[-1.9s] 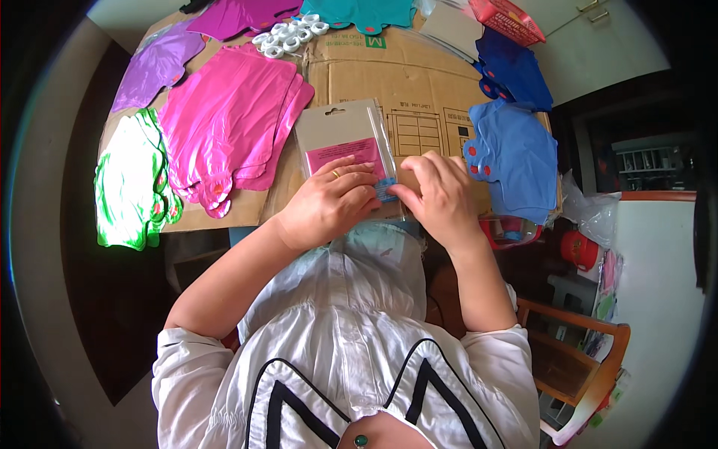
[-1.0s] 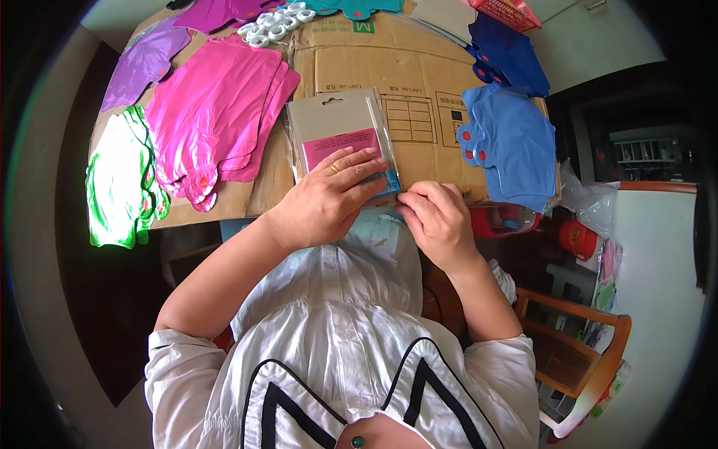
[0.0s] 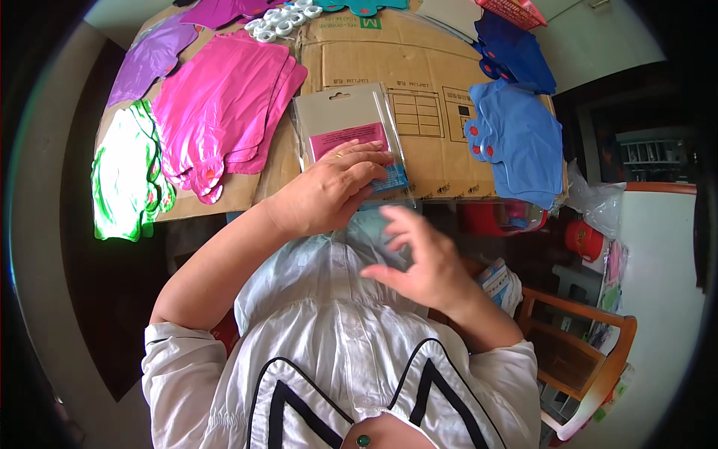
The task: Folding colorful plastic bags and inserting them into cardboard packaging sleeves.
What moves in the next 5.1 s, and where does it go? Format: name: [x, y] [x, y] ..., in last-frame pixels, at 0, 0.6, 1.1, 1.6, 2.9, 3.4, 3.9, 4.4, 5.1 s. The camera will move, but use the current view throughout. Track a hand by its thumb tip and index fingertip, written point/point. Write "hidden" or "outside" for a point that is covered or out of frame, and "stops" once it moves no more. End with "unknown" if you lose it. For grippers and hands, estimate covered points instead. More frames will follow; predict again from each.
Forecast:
pink foil balloon: [222, 104] [222, 104] [222, 104] [222, 104] [222, 104] [220, 101] [220, 98] [227, 91] outside
left hand: [366, 188]/[384, 175] [352, 251]/[359, 207] [324, 206]/[319, 198] [374, 212]/[387, 159] [197, 170]/[192, 159] [208, 187]/[209, 167] [191, 182]/[182, 167] [216, 183]/[216, 165] [213, 159]/[209, 132]
right hand: [368, 271]/[387, 211] [455, 261]/[457, 244] [395, 199]/[406, 196] [391, 191]/[405, 193] [575, 208]/[575, 210] [240, 176]/[234, 171] [233, 154]/[237, 148] [224, 128]/[215, 127] outside

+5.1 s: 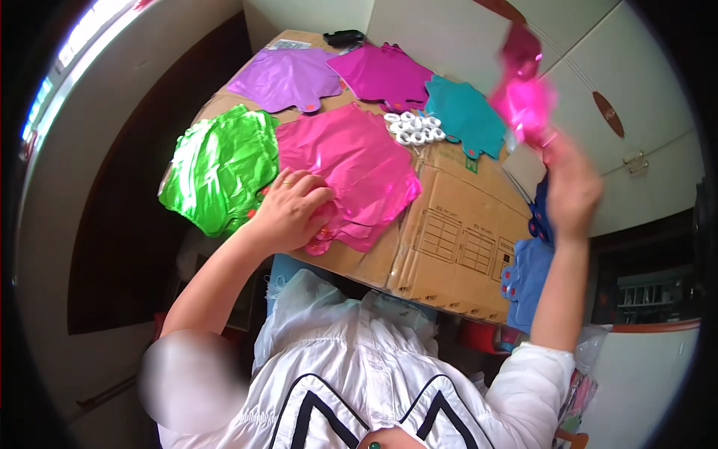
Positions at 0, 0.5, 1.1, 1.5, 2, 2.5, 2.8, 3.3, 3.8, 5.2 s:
pink foil balloon: [524, 90] [456, 214] [430, 222] stops
green foil balloon: [224, 166] [224, 166] [224, 166] [221, 160] [222, 157] [217, 161] [263, 8] [323, 27] [295, 53] [292, 71]
lavender foil balloon: [287, 77] [287, 77] [287, 77] [287, 77] [287, 77] [287, 77] [287, 77] [287, 77] [287, 77] [248, 84]
left hand: [325, 216]/[333, 194] [322, 216]/[330, 197] [246, 223]/[251, 205] [248, 214]/[252, 204] [247, 191]/[243, 188] [255, 224]/[256, 204] [259, 209]/[259, 200] [280, 125]/[283, 116] [258, 62]/[291, 67] [305, 108]/[309, 106]
right hand: [552, 150]/[549, 135] [425, 287]/[437, 262] [273, 188]/[263, 182] [271, 196]/[265, 193] [265, 187]/[267, 179] [251, 164]/[253, 161] outside outside [329, 81]/[318, 74] [320, 94]/[317, 93]

